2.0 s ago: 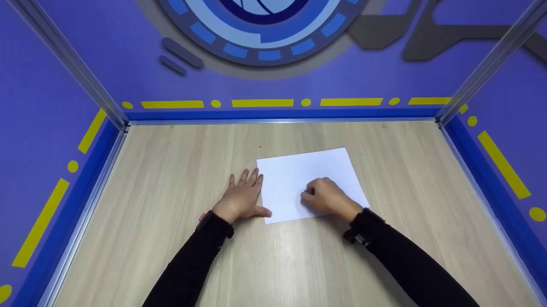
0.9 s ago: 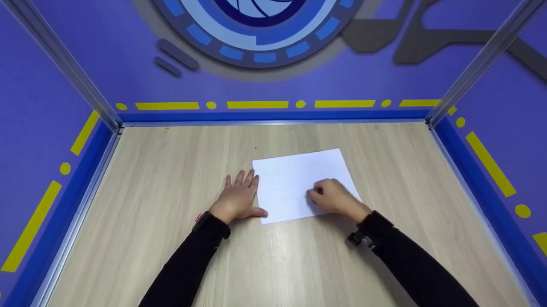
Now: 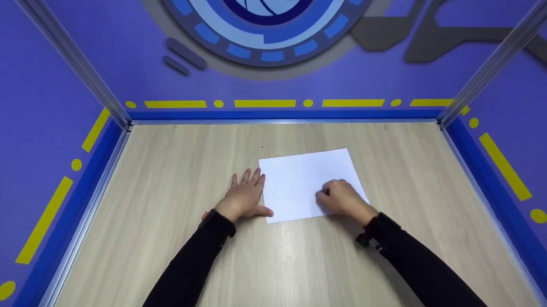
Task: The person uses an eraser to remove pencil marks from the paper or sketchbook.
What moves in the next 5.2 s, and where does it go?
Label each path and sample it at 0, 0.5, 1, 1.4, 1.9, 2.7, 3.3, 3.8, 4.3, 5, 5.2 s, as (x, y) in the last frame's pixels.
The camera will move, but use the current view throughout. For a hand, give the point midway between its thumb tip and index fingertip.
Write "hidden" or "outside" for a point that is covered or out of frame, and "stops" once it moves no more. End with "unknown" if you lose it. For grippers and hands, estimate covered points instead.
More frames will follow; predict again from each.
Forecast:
small dark eraser: (324, 191) (358, 188) (330, 183) (275, 185) (312, 181) (332, 179) (271, 188) (324, 179) (356, 179) (282, 176) (298, 172)
right hand: (327, 199) (362, 196) (332, 190) (279, 193) (316, 188) (335, 187) (275, 197) (329, 187) (357, 187) (288, 184) (301, 181)

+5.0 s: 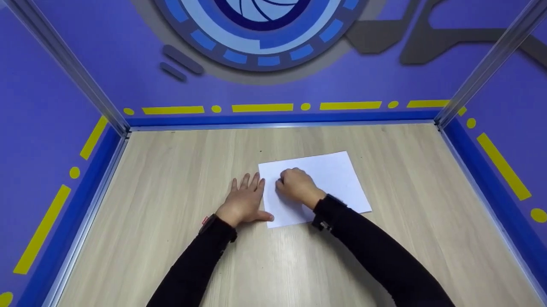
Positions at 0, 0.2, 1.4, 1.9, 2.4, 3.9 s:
small dark eraser: (281, 180) (297, 176) (315, 182) (277, 191) (346, 177) (297, 195)
right hand: (286, 188) (300, 184) (319, 189) (283, 199) (346, 186) (301, 203)

